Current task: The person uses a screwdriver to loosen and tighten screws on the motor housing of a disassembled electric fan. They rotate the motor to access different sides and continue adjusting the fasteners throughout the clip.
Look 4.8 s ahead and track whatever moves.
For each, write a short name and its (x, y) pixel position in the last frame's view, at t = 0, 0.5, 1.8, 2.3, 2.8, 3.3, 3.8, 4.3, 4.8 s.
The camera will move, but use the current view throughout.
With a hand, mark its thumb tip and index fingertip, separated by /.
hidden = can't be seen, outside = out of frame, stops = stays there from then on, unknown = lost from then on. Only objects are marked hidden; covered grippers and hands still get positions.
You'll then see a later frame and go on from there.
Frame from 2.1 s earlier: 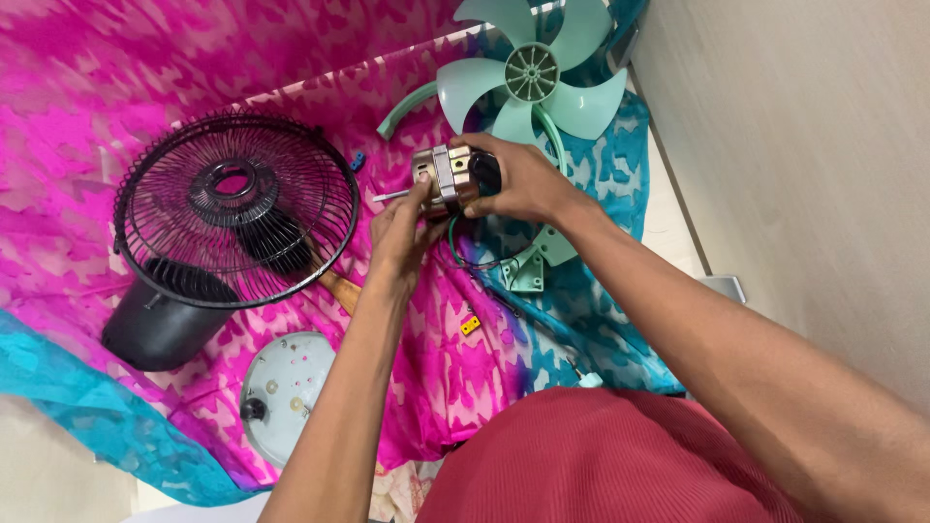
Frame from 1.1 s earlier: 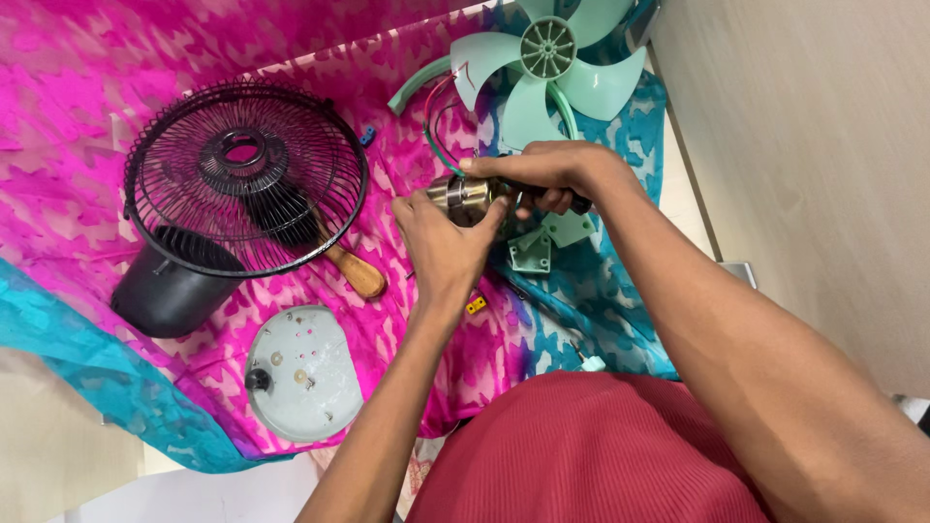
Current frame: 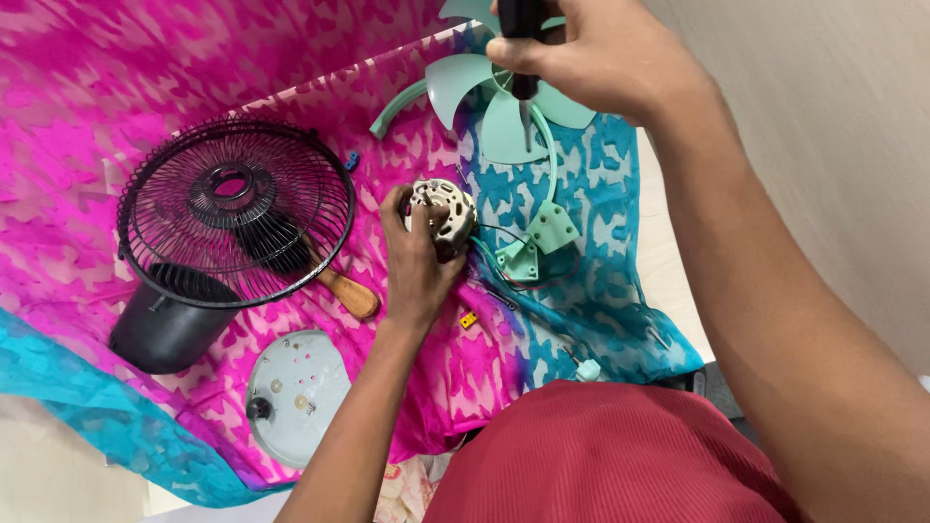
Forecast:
metal fan motor with wires: (440, 212) (440, 208) (430, 226) (432, 219) (424, 220) (433, 239) (442, 211) (438, 209) (437, 203)
black-handled screwdriver: (523, 65) (450, 158) (408, 181) (398, 172) (414, 166) (429, 160) (442, 154) (463, 111) (504, 161)
left hand: (460, 251)/(437, 205) (461, 248)/(412, 194) (452, 231)/(422, 193) (457, 232)/(420, 188) (451, 236)/(422, 197) (462, 241)/(423, 191) (457, 246)/(422, 202) (455, 244)/(415, 204) (468, 229)/(404, 181)
right hand: (486, 56)/(504, 7) (425, 191)/(412, 116) (396, 211)/(371, 146) (379, 190)/(376, 139) (442, 197)/(444, 190) (419, 193)/(430, 174) (435, 197)/(463, 178) (351, 85)/(391, 87) (496, 195)/(495, 176)

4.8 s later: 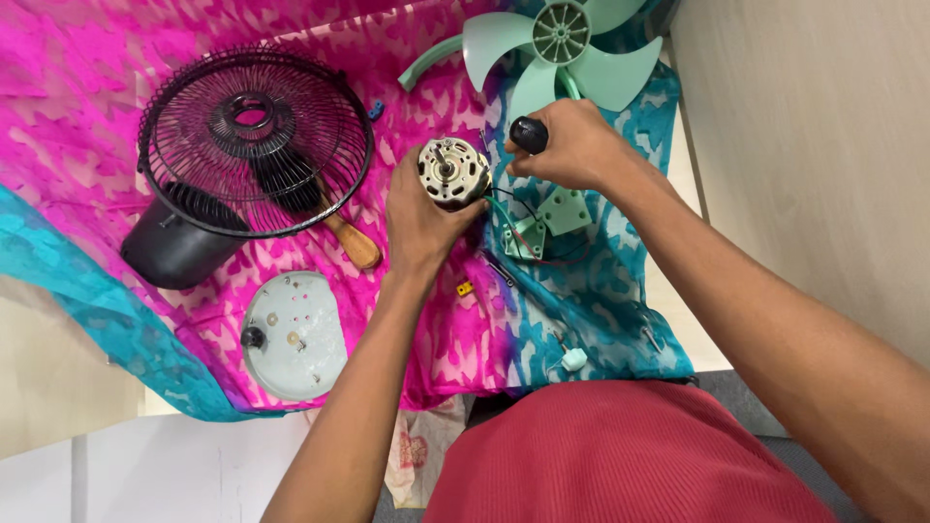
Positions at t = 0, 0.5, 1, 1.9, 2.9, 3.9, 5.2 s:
metal fan motor with wires: (453, 173) (433, 172) (406, 177) (447, 189) stops
black-handled screwdriver: (529, 138) (500, 108) (534, 141) (514, 106) (487, 116) (495, 138) (596, 155)
left hand: (482, 203)/(423, 146) (453, 206)/(408, 146) (408, 206)/(402, 164) (464, 229)/(429, 155) (465, 210)/(444, 135) (457, 214)/(440, 135) (462, 219)/(437, 146)
right hand: (514, 173)/(518, 153) (489, 132)/(494, 119) (480, 136)/(500, 124) (498, 121)/(515, 122) (461, 142)/(469, 124) (465, 174)/(481, 162) (547, 130)/(561, 104)

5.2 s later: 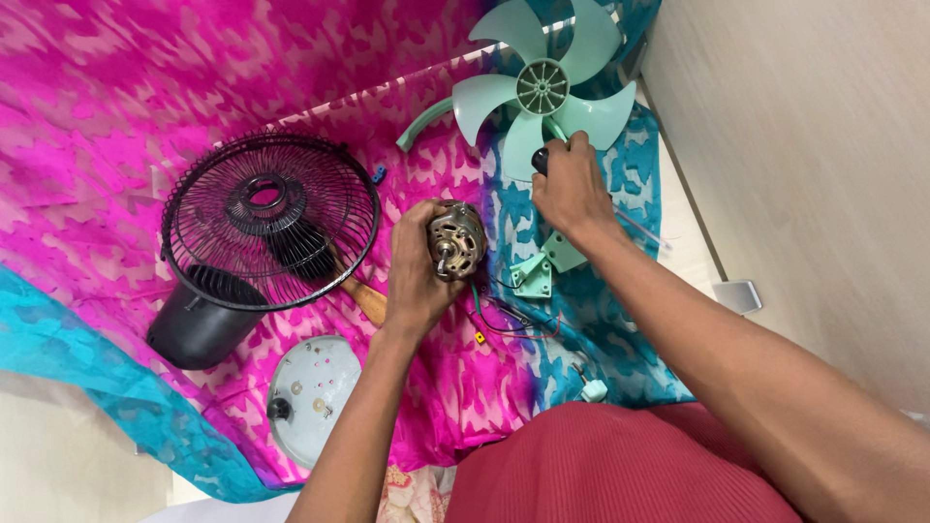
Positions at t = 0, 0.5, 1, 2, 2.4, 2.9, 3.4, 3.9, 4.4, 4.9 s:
metal fan motor with wires: (455, 241) (443, 253) (441, 252) (453, 254) (456, 257) stops
left hand: (466, 269)/(436, 206) (465, 293)/(419, 235) (461, 292)/(417, 230) (452, 238)/(446, 215) (452, 237)/(447, 218) (452, 238)/(449, 220) (456, 251)/(445, 227) (474, 261)/(456, 234) (473, 265)/(465, 235) (471, 264)/(455, 231)
right hand: (539, 177)/(549, 152) (541, 201)/(539, 149) (523, 195)/(516, 184) (487, 288)/(494, 271) (492, 280)/(490, 281) (490, 286)/(493, 284) (488, 214)/(491, 206) (475, 227)/(473, 219) (477, 233)/(475, 227) (477, 230)/(479, 242)

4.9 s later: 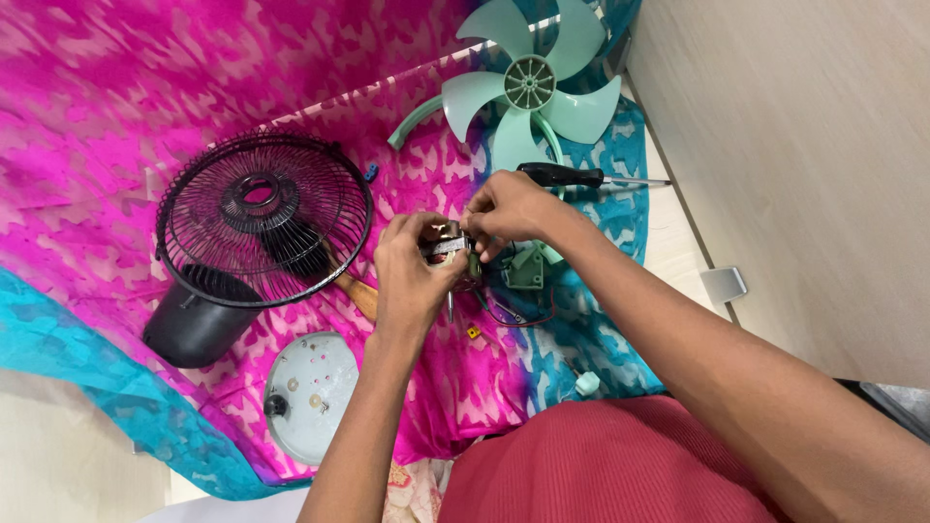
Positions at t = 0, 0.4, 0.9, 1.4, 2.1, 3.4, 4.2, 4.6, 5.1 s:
black-handled screwdriver: (584, 177) (584, 177) (584, 177) (584, 177) (584, 177) (557, 124) (549, 227) (534, 254) (532, 253)
left hand: (461, 255)/(444, 221) (458, 251)/(440, 206) (456, 248)/(439, 209) (456, 245)/(435, 208) (456, 248)/(433, 208) (467, 257)/(449, 223) (480, 271)/(453, 213) (475, 250)/(435, 214) (473, 253)/(430, 214)
right hand: (467, 222)/(469, 234) (466, 233)/(485, 227) (443, 205)/(475, 210) (446, 159)/(429, 169) (436, 177)/(464, 226) (534, 133)/(556, 106) (559, 261)/(558, 218) (551, 274)/(540, 246) (554, 272)/(539, 244)

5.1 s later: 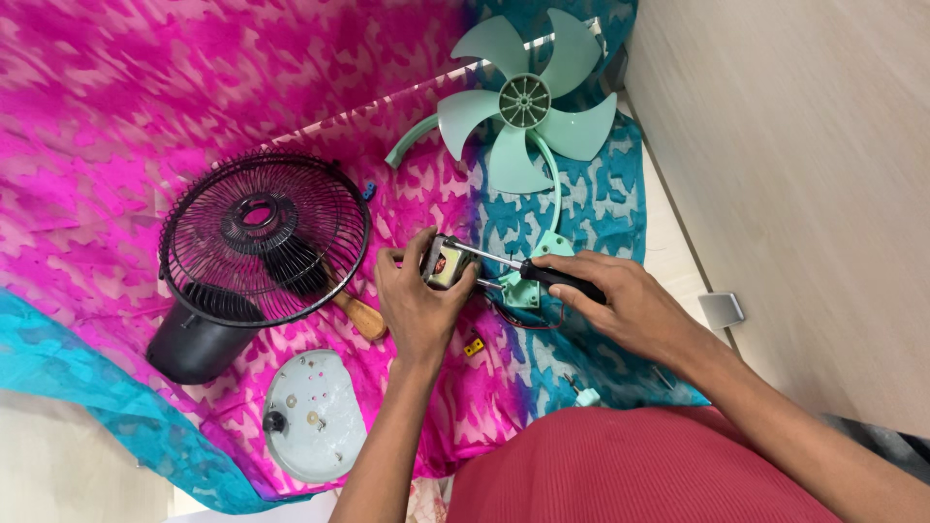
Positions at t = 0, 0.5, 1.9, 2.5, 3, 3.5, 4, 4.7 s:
black-handled screwdriver: (532, 270) (535, 261) (533, 242) (531, 238) (529, 245) (534, 231) stops
right hand: (554, 291)/(539, 262) (580, 292)/(539, 251) (602, 208)/(602, 232) (589, 209)/(591, 230) (586, 212)/(600, 262) (580, 225)/(589, 217) (597, 207)/(594, 203) (586, 189)/(595, 225)

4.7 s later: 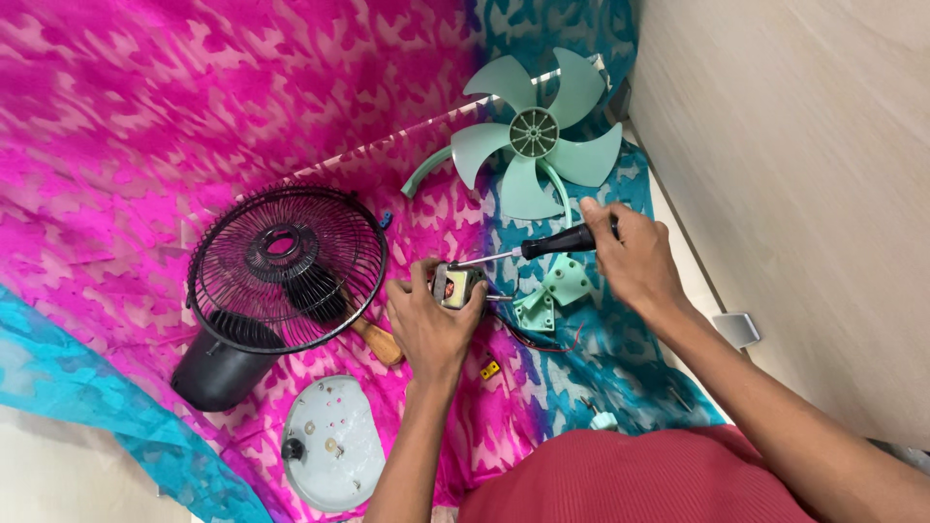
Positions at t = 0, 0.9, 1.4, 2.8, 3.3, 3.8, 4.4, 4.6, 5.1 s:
black-handled screwdriver: (538, 247) (536, 239) (533, 237) (521, 259) (521, 273) (524, 270) (522, 283) stops
left hand: (482, 288)/(432, 261) (481, 287)/(429, 256) (482, 285)/(414, 256) (466, 278)/(438, 255) (468, 275)/(450, 254) (468, 281)/(451, 258) stops
right hand: (588, 210)/(599, 245) (581, 213)/(574, 190) (584, 233)/(571, 195) (550, 251)/(550, 250) (548, 295)/(523, 261) (547, 266)/(534, 268) (538, 299)/(518, 265) (531, 295)/(519, 273) (535, 279)/(522, 293)

